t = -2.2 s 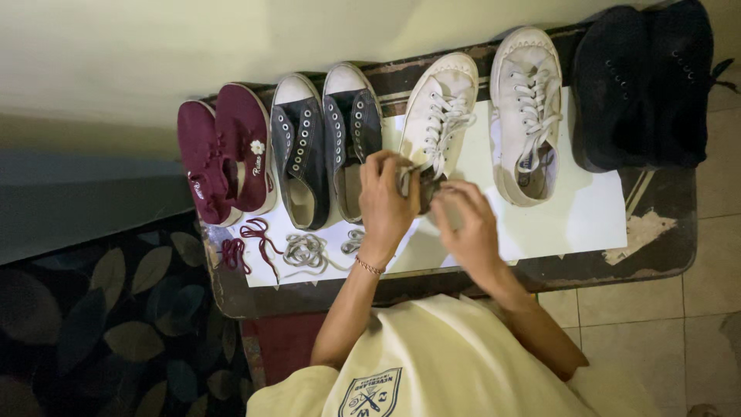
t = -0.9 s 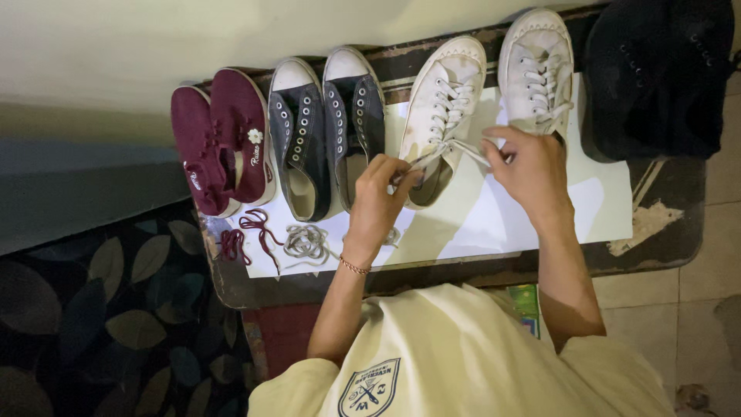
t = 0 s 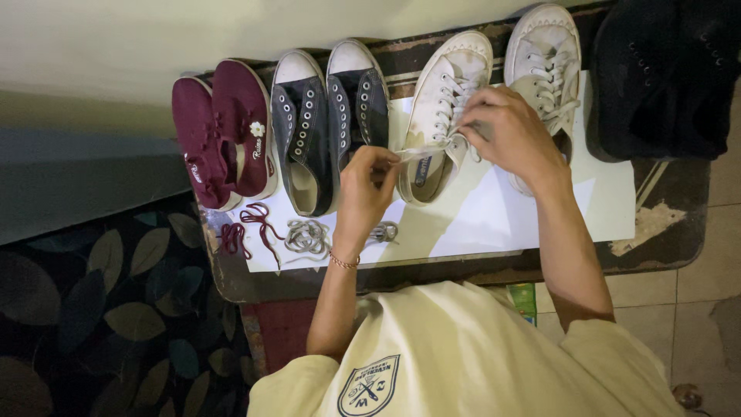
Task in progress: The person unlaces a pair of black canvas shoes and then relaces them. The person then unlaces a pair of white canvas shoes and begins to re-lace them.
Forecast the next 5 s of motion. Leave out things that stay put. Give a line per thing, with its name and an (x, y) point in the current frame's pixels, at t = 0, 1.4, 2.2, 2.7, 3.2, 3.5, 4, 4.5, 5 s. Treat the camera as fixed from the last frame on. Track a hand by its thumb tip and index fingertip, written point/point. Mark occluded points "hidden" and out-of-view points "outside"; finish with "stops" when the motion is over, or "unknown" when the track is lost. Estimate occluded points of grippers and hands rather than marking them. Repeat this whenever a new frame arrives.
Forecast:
white shoelace: (449, 131) (449, 126) (445, 117) (445, 117) (445, 117) (445, 117) (444, 117) (452, 119) (454, 121)
left hand: (399, 165)/(395, 157) (314, 132)/(315, 138) (430, 157)/(424, 123) (430, 149)/(423, 121) (421, 152)/(422, 125) (427, 157)/(433, 125) stops
right hand: (461, 134)/(460, 127) (614, 110)/(609, 111) (447, 162)/(460, 147) (460, 152)/(469, 152) (481, 147)/(490, 150) (474, 150)/(474, 122) (468, 128)/(470, 124) (499, 115)/(493, 115) (490, 114)/(495, 100)

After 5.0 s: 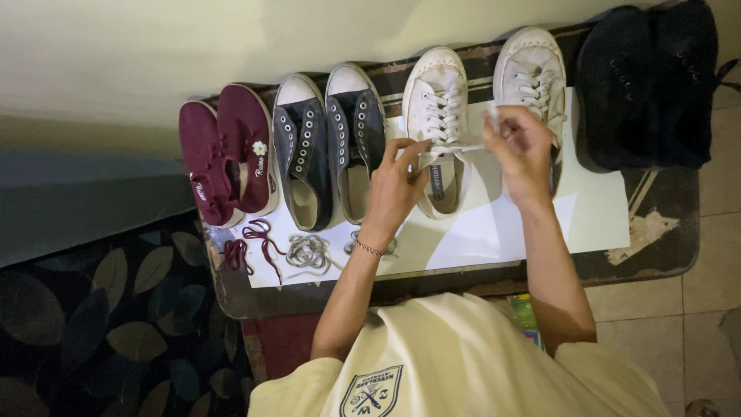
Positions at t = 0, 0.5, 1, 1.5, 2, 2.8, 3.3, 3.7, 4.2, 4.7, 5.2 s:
white shoelace: (448, 138) (448, 139) (457, 133) (451, 127) (438, 127) (436, 128) (436, 128) (436, 128) (440, 119) (443, 125) (446, 126)
left hand: (426, 172)/(430, 143) (426, 172)/(430, 144) (432, 169)/(429, 141) (448, 147)/(441, 139) (376, 112)/(363, 93) (425, 166)/(406, 131) (417, 162)/(410, 152) (424, 162)/(420, 154) (450, 149)/(451, 138) (437, 140)/(432, 140) (447, 159)/(447, 143)
right hand: (481, 131)/(486, 118) (464, 160)/(472, 148) (536, 120)/(550, 116) (465, 176)/(476, 164) (463, 178)/(473, 160) (466, 170)/(522, 120) (471, 158)/(487, 155) (466, 160)/(481, 163) (470, 163)/(481, 165) (470, 161)/(483, 166) (475, 168)/(483, 166)

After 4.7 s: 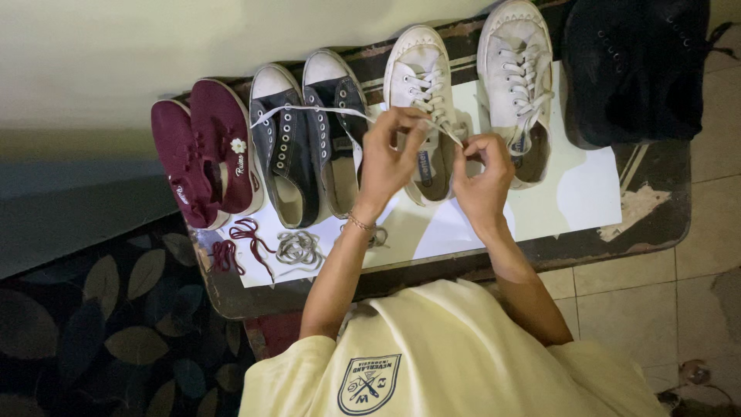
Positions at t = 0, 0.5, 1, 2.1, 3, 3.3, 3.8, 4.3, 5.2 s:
left hand: (421, 127)/(414, 127) (432, 147)/(430, 129) (419, 129)/(414, 121) (442, 137)/(434, 128) (423, 113)/(421, 114) (445, 124)/(437, 116) (439, 144)/(434, 143) (427, 157)/(429, 146) (385, 91)/(368, 90)
right hand: (457, 147)/(470, 151) (462, 153)/(470, 151) (461, 150)/(469, 153) (460, 151)/(468, 153) (460, 153)/(467, 152) (460, 154)/(467, 153) (458, 148)/(469, 143) (460, 148)/(477, 125) (460, 144)/(464, 134)

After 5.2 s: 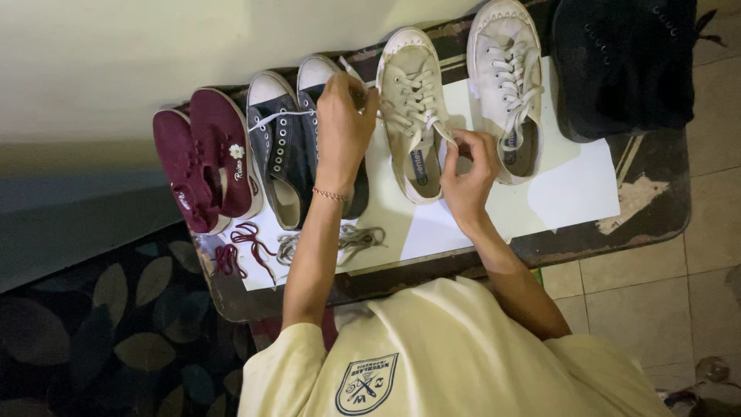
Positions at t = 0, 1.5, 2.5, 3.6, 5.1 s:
white shoelace: (405, 107) (391, 115) (393, 116) (402, 117) (419, 114)
left hand: (374, 93)/(358, 93) (396, 152)/(392, 151) stops
right hand: (452, 143)/(455, 132) (427, 130)/(429, 130) (420, 139)/(425, 122) (460, 108)/(459, 112) (541, 112)/(551, 109)

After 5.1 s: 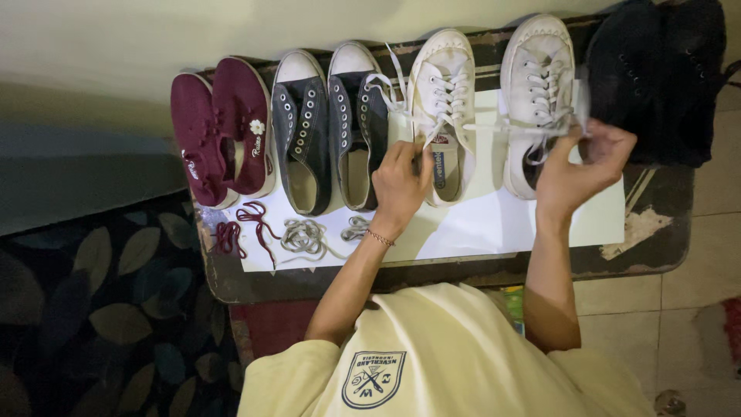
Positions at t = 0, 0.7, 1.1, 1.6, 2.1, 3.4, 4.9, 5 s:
white shoelace: (452, 118) (454, 108) (458, 104) (456, 98) (457, 105) (460, 105) (454, 100) (454, 100)
left hand: (429, 149)/(420, 150) (444, 139)/(445, 119) (443, 132)/(451, 115) (469, 135)/(465, 129) (456, 126)/(449, 111) (464, 127)/(458, 117) (463, 127)/(457, 122) (457, 121)/(452, 118)
right hand: (573, 132)/(584, 130) (481, 151)/(490, 149) (488, 148)/(496, 147) stops

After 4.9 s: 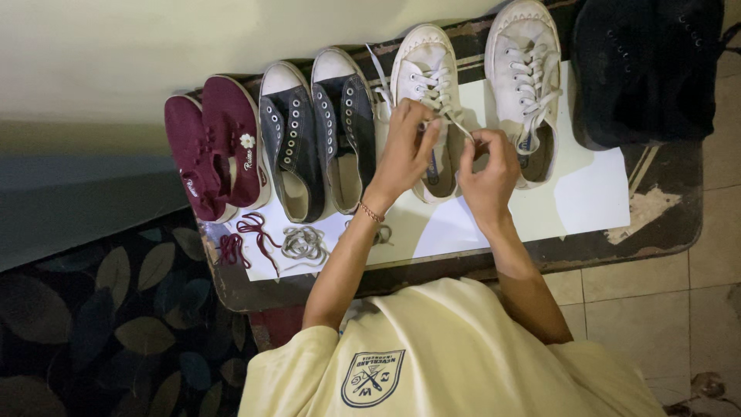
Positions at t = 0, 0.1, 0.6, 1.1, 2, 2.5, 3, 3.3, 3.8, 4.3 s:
white shoelace: (430, 97) (429, 98) (426, 103) (415, 103) (414, 103) (414, 103) (412, 102) (414, 107) (429, 107) (428, 111)
left hand: (438, 124)/(432, 120) (431, 119)/(427, 116) (414, 108)/(413, 111) (390, 99)/(361, 71) (414, 147)/(406, 143) stops
right hand: (468, 141)/(475, 139) (468, 142)/(475, 140) (468, 143)/(476, 140) (468, 143)/(475, 138) (468, 139)/(475, 139) (463, 145)/(472, 140) (427, 132)/(436, 125) (437, 126)/(445, 128) (484, 99)/(478, 105) (478, 91)/(478, 91)

